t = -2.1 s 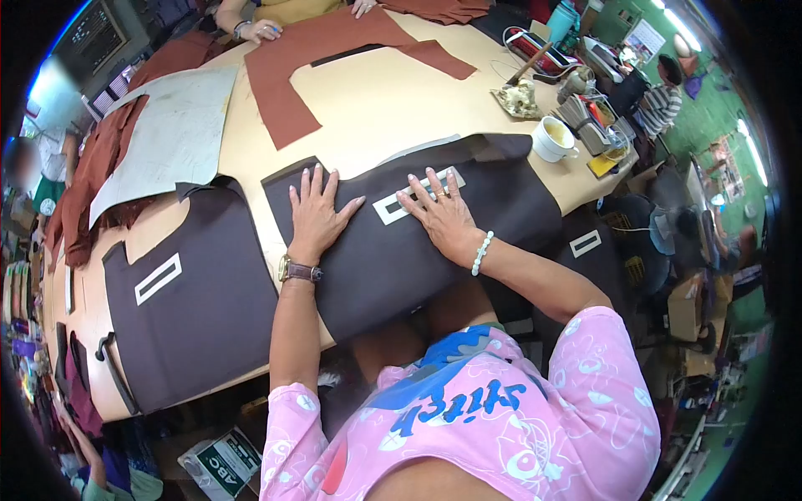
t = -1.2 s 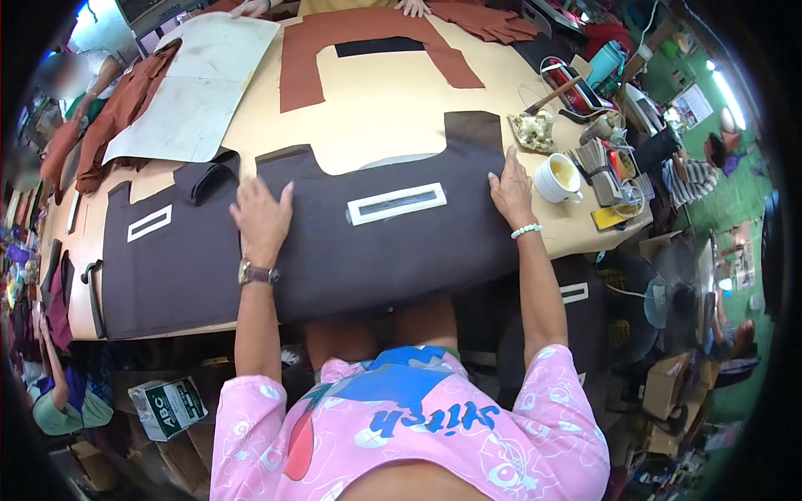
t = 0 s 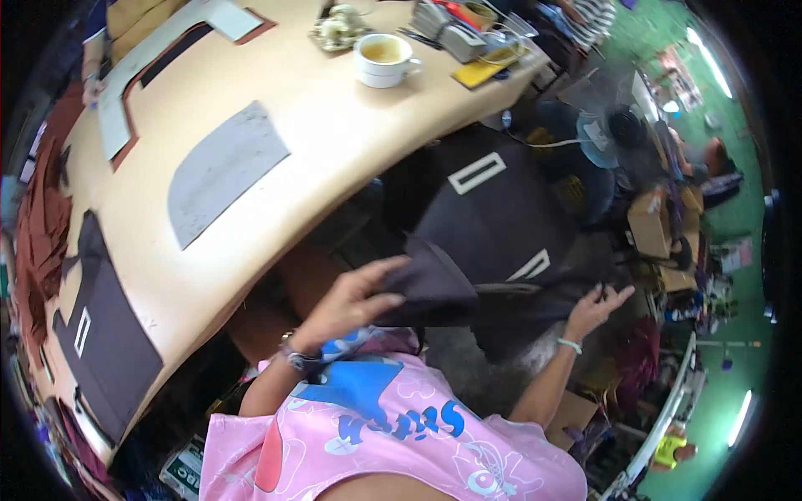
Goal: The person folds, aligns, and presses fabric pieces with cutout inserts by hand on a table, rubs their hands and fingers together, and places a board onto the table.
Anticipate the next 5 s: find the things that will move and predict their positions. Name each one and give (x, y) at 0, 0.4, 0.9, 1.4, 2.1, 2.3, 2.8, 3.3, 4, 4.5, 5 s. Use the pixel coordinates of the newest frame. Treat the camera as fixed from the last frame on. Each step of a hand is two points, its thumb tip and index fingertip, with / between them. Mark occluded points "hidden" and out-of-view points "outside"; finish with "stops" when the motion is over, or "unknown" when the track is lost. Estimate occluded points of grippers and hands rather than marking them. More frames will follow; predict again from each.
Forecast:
dark brown fabric panel with white slot insert: (501, 309) (540, 315) (522, 236) (494, 237) stops
dark brown fabric panel with white slot insert: (102, 347) (102, 347) (102, 347) (102, 347) (102, 347) (102, 361) (94, 340) (137, 277) (251, 213) (245, 207) (244, 204)
left hand: (398, 301)/(406, 261) (461, 318)/(471, 307) (428, 253)/(414, 262) (400, 244)/(379, 230) (97, 258)/(84, 258) (92, 233)/(82, 241) (105, 216)/(102, 198) (141, 175)/(138, 155) unknown
right hand: (602, 286)/(633, 287) (616, 253)/(642, 241) (555, 158)/(570, 137) (528, 153)/(553, 138) (146, 204)/(126, 162) (134, 239)/(108, 208) (129, 263)/(124, 191) (210, 143)/(226, 100) (307, 74)/(314, 30) (361, 64)/(383, 44) (371, 38)/(387, 35)

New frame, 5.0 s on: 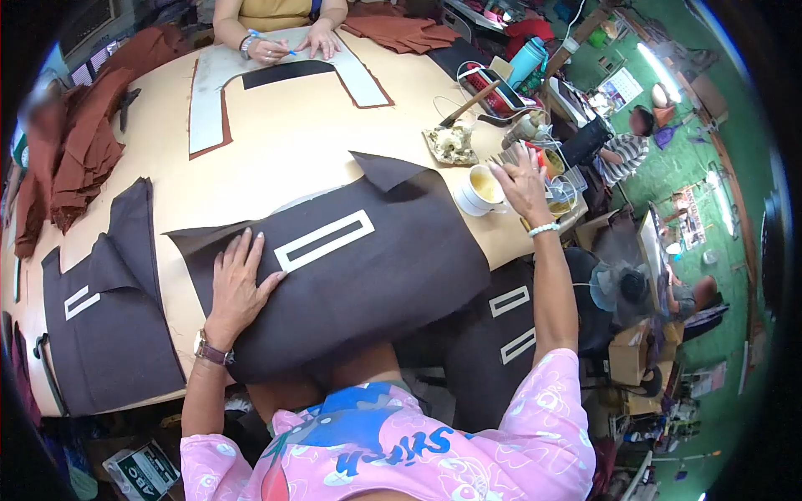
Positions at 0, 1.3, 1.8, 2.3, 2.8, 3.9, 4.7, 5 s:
dark brown fabric panel with white slot insert: (343, 278) (328, 281) (326, 281) (320, 288) (311, 289) (305, 284) (538, 455) (534, 420)
right hand: (489, 176)/(497, 175) (374, 249)/(369, 219) (380, 237)/(359, 207) (337, 258)/(316, 229) (302, 275)/(279, 244) (452, 164)/(475, 134) (608, 425)/(631, 422) (596, 365)/(615, 356)

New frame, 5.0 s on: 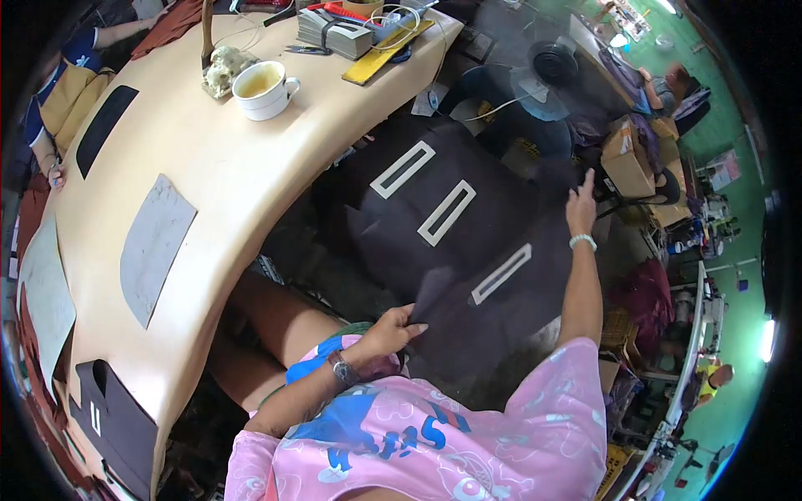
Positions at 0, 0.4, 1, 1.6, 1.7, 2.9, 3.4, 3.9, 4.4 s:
dark brown fabric panel with white slot insert: (504, 303) (485, 293) (473, 294) stops
dark brown fabric panel with white slot insert: (118, 432) (118, 432) (118, 432) (118, 432) (118, 432) (115, 437) (112, 438) (114, 435) (98, 412)
left hand: (429, 329)/(435, 317) (403, 303)/(399, 287) (318, 305)/(311, 286) (140, 329)/(126, 321) (112, 357)/(102, 355) (89, 345)/(92, 359) (81, 349)/(87, 352) (87, 350)/(88, 349) (48, 388)/(51, 376)
right hand: (574, 191)/(593, 169) (515, 179)/(534, 158) (512, 176)/(533, 169) (402, 136)/(422, 103) (313, 155)/(320, 116) (167, 275)/(150, 241) (165, 279)/(153, 238) unknown

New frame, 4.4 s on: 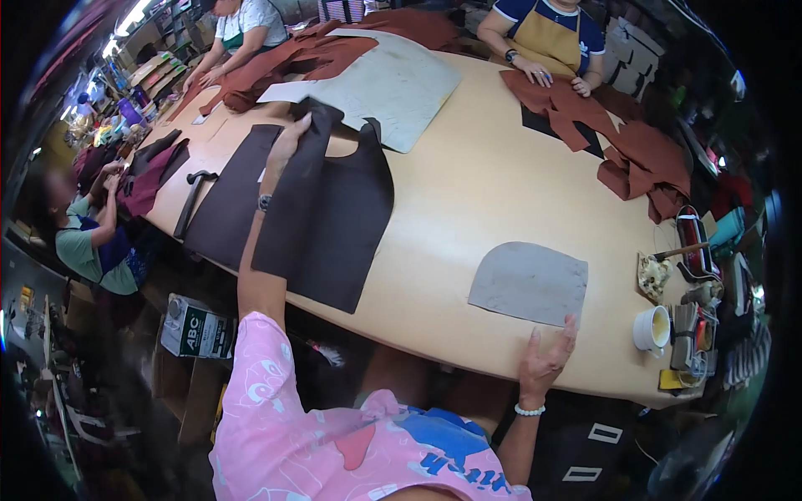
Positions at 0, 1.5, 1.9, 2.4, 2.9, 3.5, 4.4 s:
dark brown fabric panel with white slot insert: (301, 198) (512, 342) (513, 337) (507, 319) (525, 329) (521, 328) (516, 322)
left hand: (309, 114)/(324, 118) (481, 311)/(472, 266) (449, 239)/(445, 236) (499, 248)/(501, 214) (507, 298)/(513, 259) unknown
right hand: (538, 333)/(572, 316) (625, 262)/(658, 250) (619, 267)/(650, 251) (615, 256)/(642, 238) (648, 335)/(663, 331) (686, 315)/(686, 315) (589, 327)/(611, 282)

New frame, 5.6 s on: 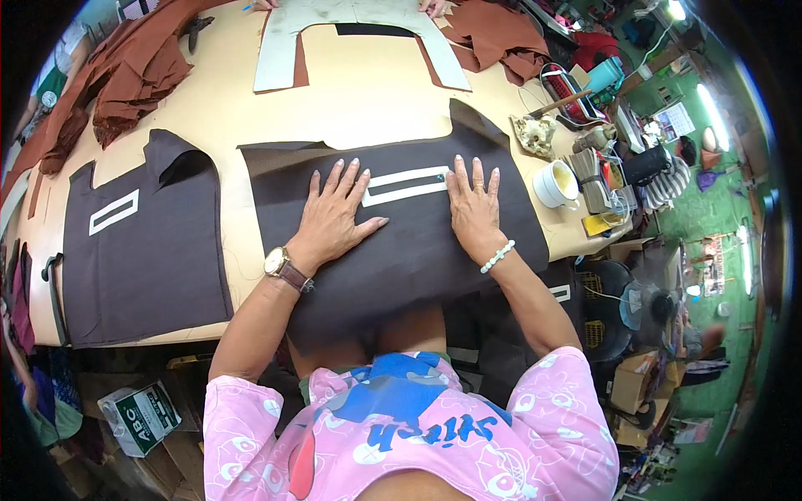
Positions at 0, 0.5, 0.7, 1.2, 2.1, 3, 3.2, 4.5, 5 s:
dark brown fabric panel with white slot insert: (407, 229) (401, 230) (397, 232) (395, 232) (396, 237) (397, 239) (391, 239) (432, 270) (521, 379)
left hand: (384, 222)/(365, 173) (335, 182)/(308, 143) (316, 175)/(295, 141) (311, 174)/(292, 143) (300, 175)/(277, 152) (293, 173)/(267, 152) (295, 175)/(267, 153) (231, 246)/(211, 218) (473, 327)/(476, 303)
right hand: (456, 199)/(454, 171) (463, 196)/(445, 162) (450, 198)/(431, 166) (408, 208)/(383, 175) (385, 207)/(360, 176) (438, 209)/(420, 175) (404, 218)/(389, 181) (565, 183)/(595, 180) (593, 379)/(616, 382)

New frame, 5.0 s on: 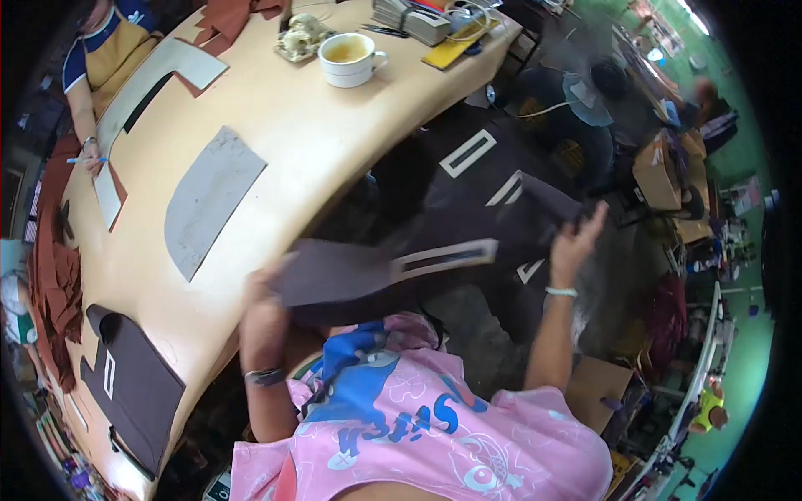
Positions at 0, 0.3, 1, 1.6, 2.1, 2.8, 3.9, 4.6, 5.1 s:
dark brown fabric panel with white slot insert: (445, 283) (555, 320) (484, 188) (421, 226) stops
dark brown fabric panel with white slot insert: (132, 388) (132, 388) (132, 388) (132, 388) (127, 403) (141, 368) (150, 362) (231, 253) (227, 243)
left hand: (298, 282)/(292, 255) (475, 316)/(488, 303) (370, 193)/(365, 193) (276, 269)/(281, 257) (135, 333)/(129, 335) (101, 341)/(108, 336) (180, 267)/(176, 252) (193, 264)/(170, 253) (138, 264)/(138, 264)
right hand: (573, 217)/(605, 203) (642, 254)/(664, 239) (518, 95)/(530, 75) (438, 74)/(466, 50) (213, 263)/(185, 227) (213, 254)/(191, 213) (150, 253)/(148, 196) (255, 91)/(248, 57) (266, 84)/(255, 51)

